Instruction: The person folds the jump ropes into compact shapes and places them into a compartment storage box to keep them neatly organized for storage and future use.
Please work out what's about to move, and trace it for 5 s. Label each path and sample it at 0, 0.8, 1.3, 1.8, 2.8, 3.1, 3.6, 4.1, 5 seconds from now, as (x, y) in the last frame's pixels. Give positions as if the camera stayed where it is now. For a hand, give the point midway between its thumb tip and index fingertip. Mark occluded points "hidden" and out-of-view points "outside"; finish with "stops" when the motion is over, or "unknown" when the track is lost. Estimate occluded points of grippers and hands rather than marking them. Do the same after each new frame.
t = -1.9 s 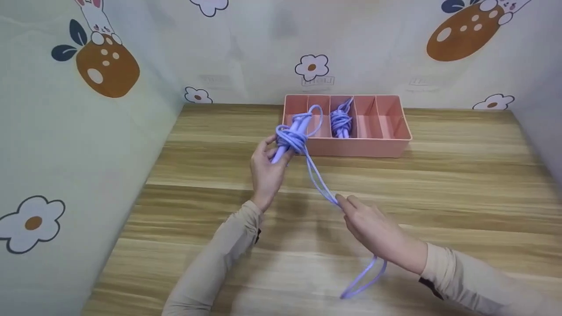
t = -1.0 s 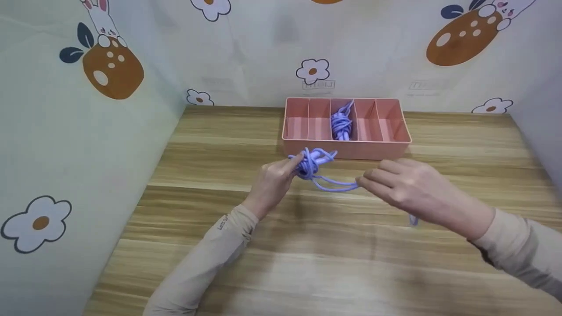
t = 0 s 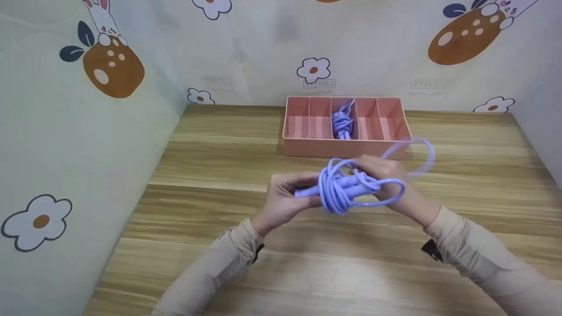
purple jump rope: (336, 188) (319, 158) (322, 159) (318, 155) (312, 156) (322, 164) (345, 207) (342, 211) (338, 187)
left hand: (323, 193) (311, 166) (310, 165) (309, 162) (302, 160) (311, 168) (333, 205) (327, 210) (328, 190)
right hand: (349, 169) (325, 186) (326, 186) (329, 189) (349, 204) (353, 197) (360, 190) (351, 188) (350, 180)

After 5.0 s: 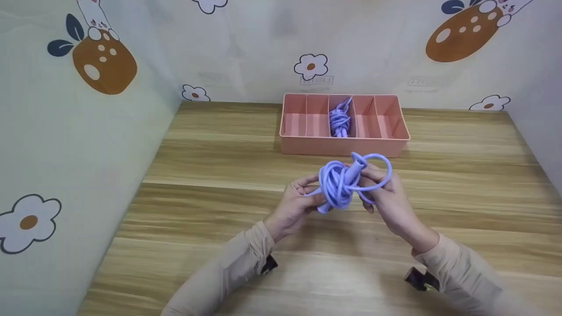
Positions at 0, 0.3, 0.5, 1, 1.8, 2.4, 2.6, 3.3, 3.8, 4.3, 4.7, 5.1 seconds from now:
purple jump rope: (336, 185) (333, 184) (333, 184) (329, 182) (332, 185) (330, 176) (330, 175) (329, 160) (328, 155) (327, 155) (328, 150) (331, 151)
left hand: (326, 189) (321, 188) (321, 189) (317, 189) (319, 192) (315, 180) (315, 177) (315, 165) (314, 160) stops
right hand: (349, 178) (361, 171) (355, 172) (354, 170) (357, 166) (356, 178) (355, 183) (352, 160) (341, 163) (339, 164) (351, 151) (358, 147)

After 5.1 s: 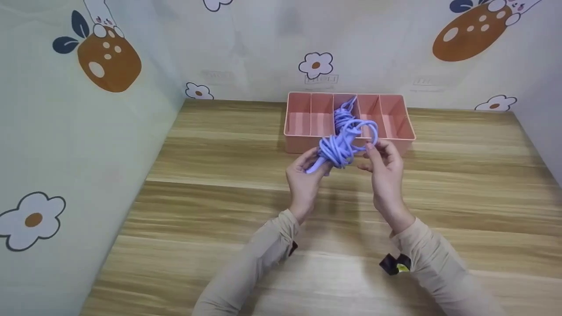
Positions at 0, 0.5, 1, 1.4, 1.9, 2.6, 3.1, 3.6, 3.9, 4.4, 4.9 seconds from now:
purple jump rope: (336, 150) (341, 150) (348, 156) (364, 145) (386, 123) (377, 117) (373, 118) (368, 118) (366, 119) (369, 122) hidden
left hand: (323, 158) (329, 159) (335, 162) (329, 164) (310, 169) unknown
right hand: (364, 147) (352, 152) (354, 156) (371, 143) (387, 116) (373, 108) (370, 109) (365, 113) (362, 115) (367, 114) unknown

